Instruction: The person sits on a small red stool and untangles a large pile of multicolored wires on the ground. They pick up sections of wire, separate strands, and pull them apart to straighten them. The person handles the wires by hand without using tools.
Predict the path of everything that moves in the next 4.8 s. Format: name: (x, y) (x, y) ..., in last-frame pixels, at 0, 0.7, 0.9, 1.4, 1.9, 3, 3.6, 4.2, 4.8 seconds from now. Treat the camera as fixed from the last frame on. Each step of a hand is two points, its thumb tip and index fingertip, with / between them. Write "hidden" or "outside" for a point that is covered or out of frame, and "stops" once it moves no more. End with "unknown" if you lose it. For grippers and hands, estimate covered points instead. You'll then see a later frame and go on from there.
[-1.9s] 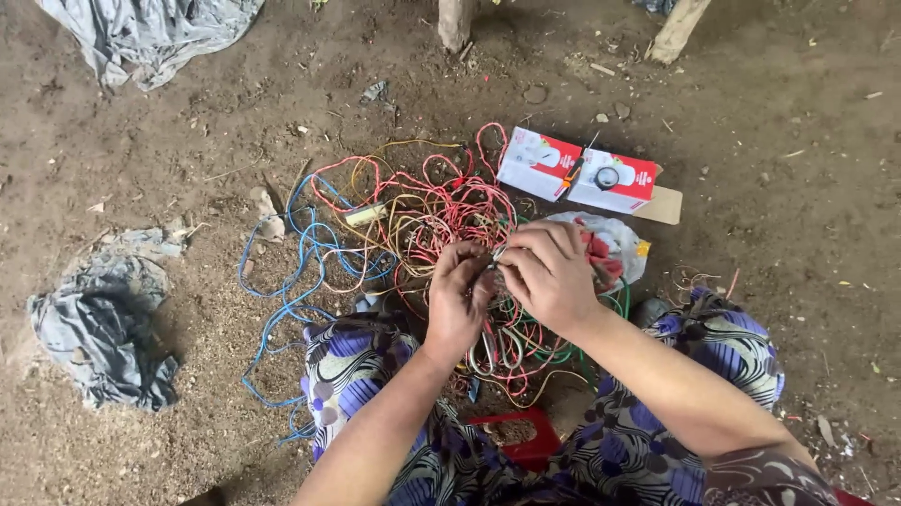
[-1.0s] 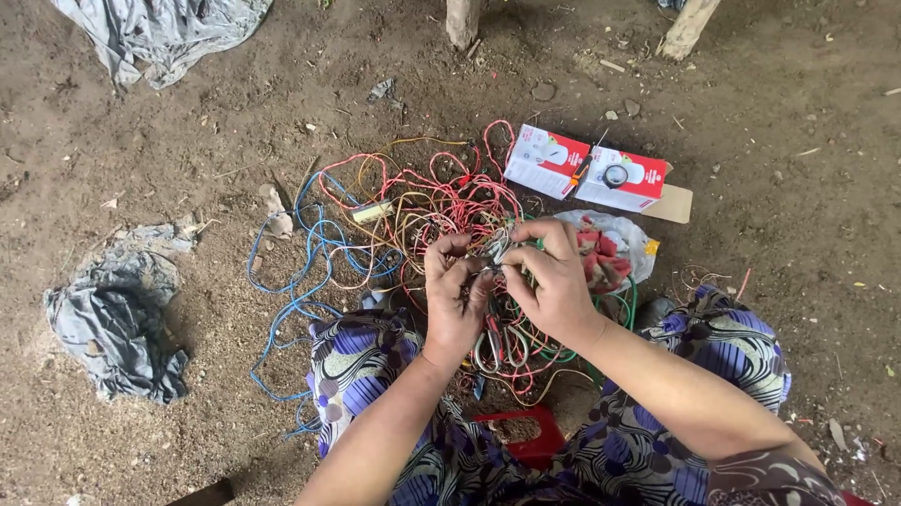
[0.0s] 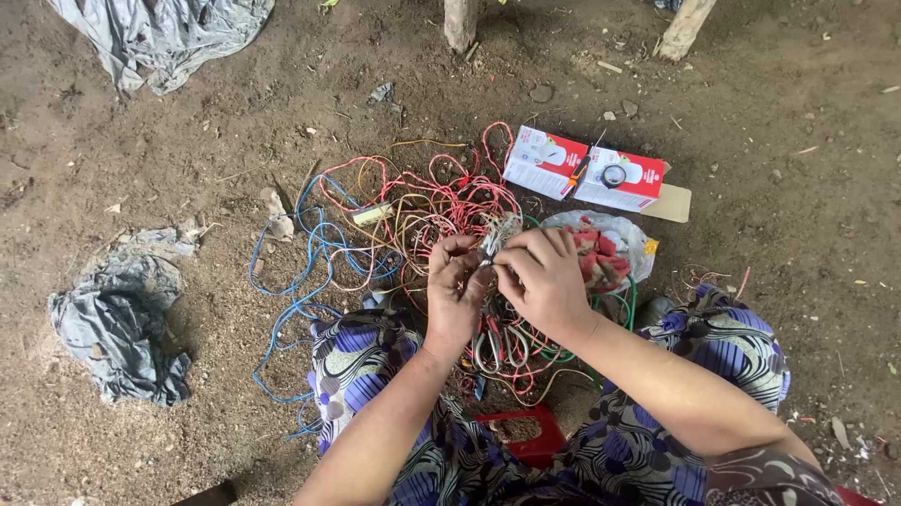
bundle of gray-white wire: (497, 236) (481, 236) (478, 236) (480, 237) (480, 229) (496, 223) (478, 217) (497, 219) (485, 212)
left hand: (486, 267)/(488, 266) (498, 275)/(493, 275) (496, 276)/(491, 278) (493, 273)/(492, 278) (489, 271)/(484, 275) (488, 261)/(486, 266) (485, 252)/(483, 266) (486, 253)/(481, 271) (475, 249)/(472, 267)
right hand: (500, 259)/(500, 260) (508, 260)/(505, 261) (510, 261)/(505, 263) (515, 270)/(513, 281) (502, 258)/(501, 258) (499, 266)/(500, 273) (503, 257)/(501, 260) (490, 271)/(492, 265) (502, 257)/(495, 249)

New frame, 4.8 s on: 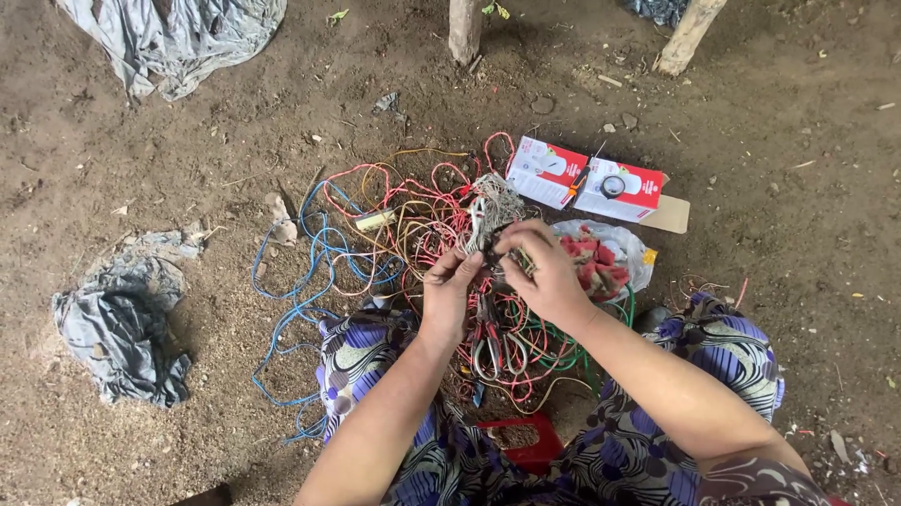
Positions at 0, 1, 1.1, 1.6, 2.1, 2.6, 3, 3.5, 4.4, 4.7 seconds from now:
bundle of gray-white wire: (491, 215) (493, 226) (490, 233) (494, 250) (493, 244) (499, 251) (501, 252) (499, 237) stops
left hand: (480, 251)/(477, 269) (482, 255)/(475, 266) (482, 255)/(474, 266) (487, 257)/(479, 271) (497, 273)/(485, 254) (486, 269)/(483, 260) (489, 270)/(484, 268) (490, 265)/(481, 260) (487, 269)/(489, 265) (492, 261)/(490, 274)
right hand: (507, 260)/(500, 251) (516, 257)/(517, 260) (513, 257)/(513, 256) (500, 266)/(502, 266) (502, 254)/(504, 256) (501, 258)/(505, 260) (502, 260)/(504, 260) (501, 253)/(503, 255) (507, 263)/(506, 265) (502, 264)/(505, 265)

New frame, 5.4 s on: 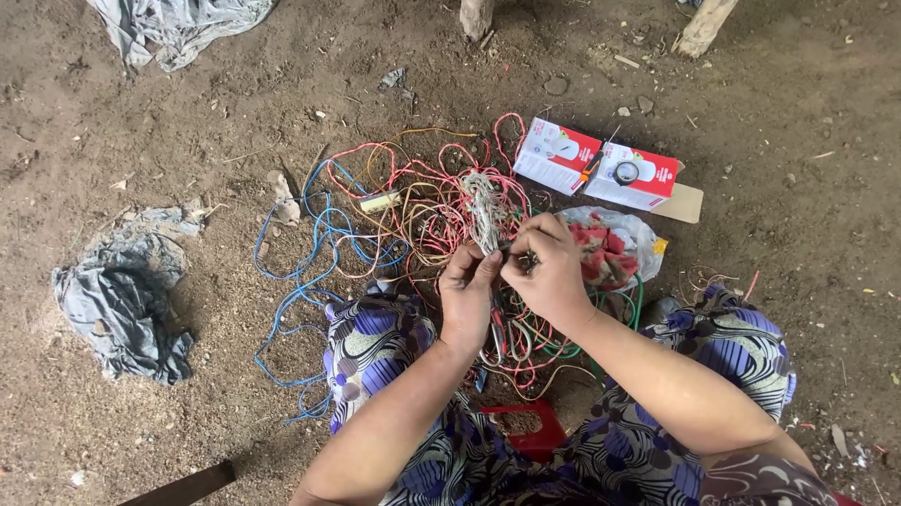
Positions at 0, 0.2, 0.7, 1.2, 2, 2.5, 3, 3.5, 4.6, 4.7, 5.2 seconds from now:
bundle of gray-white wire: (483, 214) (487, 208) (494, 207) (499, 207) (508, 220) (506, 222) (502, 222) (507, 223) (526, 220) (528, 218) (513, 221)
left hand: (497, 250)/(493, 263) (490, 244)/(487, 254) (492, 249)/(487, 257) (489, 245)/(485, 252) (492, 243)/(488, 253) (499, 247)/(493, 259) (493, 244)/(490, 258) (502, 259)/(499, 239) (501, 263)/(507, 248) (498, 263)/(505, 240) (490, 260)/(502, 241)

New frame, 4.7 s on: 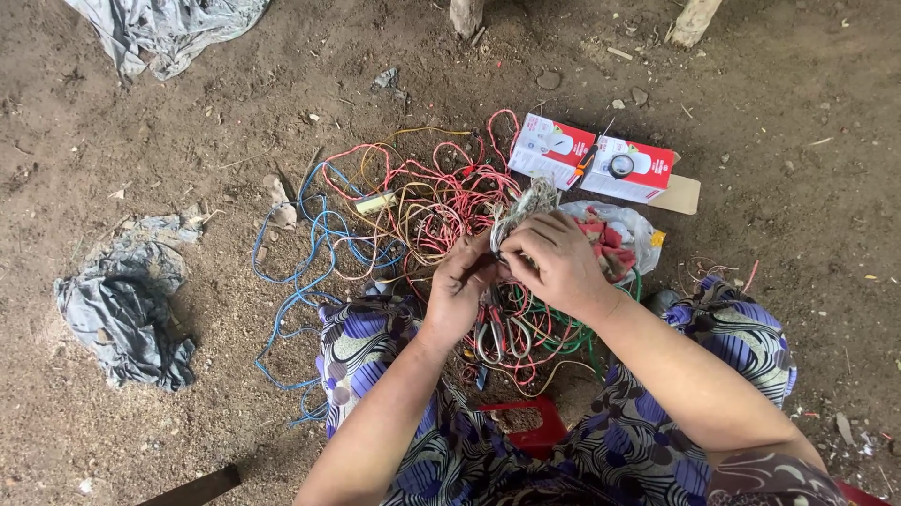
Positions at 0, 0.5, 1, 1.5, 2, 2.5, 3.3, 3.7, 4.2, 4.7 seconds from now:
bundle of gray-white wire: (520, 215) (504, 218) (510, 225) (496, 257) (503, 278) (502, 269) stops
left hand: (491, 261)/(497, 238) (483, 258)/(494, 239) (487, 259)/(501, 242) (490, 256)/(492, 231) (503, 268)/(494, 265) (496, 272)/(482, 266) (501, 267)/(501, 263) stops
right hand: (506, 244)/(507, 249) (508, 240)/(505, 244) (507, 243)/(512, 252) (517, 252)/(512, 258) (514, 261)/(511, 264) (510, 267)/(510, 258) (518, 258)/(520, 256) (517, 260)/(519, 265) (511, 267)/(509, 269) (516, 252)/(516, 254)

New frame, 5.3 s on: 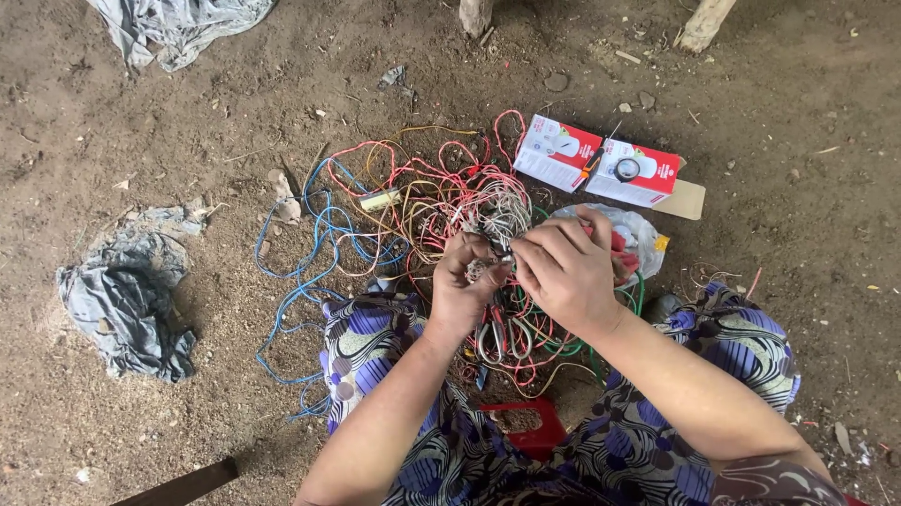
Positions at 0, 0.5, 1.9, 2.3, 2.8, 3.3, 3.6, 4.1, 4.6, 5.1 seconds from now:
bundle of gray-white wire: (496, 233) (492, 232) (505, 269) (508, 275) (509, 275) (510, 268) (511, 268) (511, 245) stops
left hand: (512, 266)/(496, 268) (513, 265)/(501, 268) (504, 259)/(506, 257) (500, 259)/(505, 257) (500, 255)/(499, 256) (507, 267)/(507, 275) (516, 274)/(514, 281) (514, 272)/(501, 276) (508, 267)/(508, 266) (505, 273)/(505, 271)
right hand: (521, 245)/(516, 243) (520, 249)/(515, 247) (524, 245)/(523, 247) (520, 249)/(518, 250) (521, 257)/(519, 250) (527, 247)/(521, 251) (526, 248)/(520, 254) (520, 246)/(527, 254) (519, 244)/(525, 250) (516, 258)/(525, 262)

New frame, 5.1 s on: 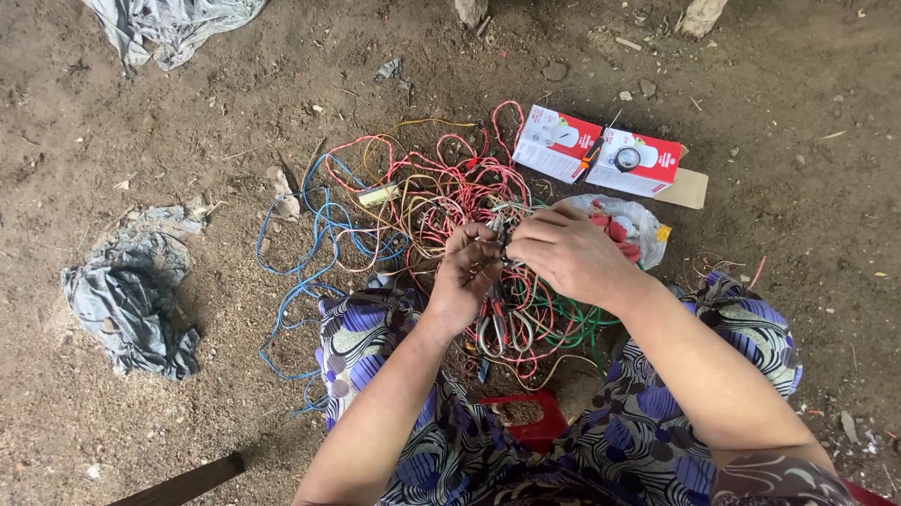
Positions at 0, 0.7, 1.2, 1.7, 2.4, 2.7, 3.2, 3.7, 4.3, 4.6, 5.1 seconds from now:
bundle of gray-white wire: (504, 236) (511, 249) (502, 253) (517, 262) (506, 261) (505, 264) (507, 265) (512, 269) (507, 274) (507, 273) (520, 283)
right hand: (510, 253)/(519, 257) (509, 255)/(512, 245) (508, 240)/(514, 241) (524, 237)/(518, 243) (519, 241)/(520, 241) (517, 242)/(522, 244) (520, 243)/(528, 255) (517, 248)/(513, 250) (518, 252)/(522, 256) (523, 251)/(526, 256) (525, 264)/(518, 262)

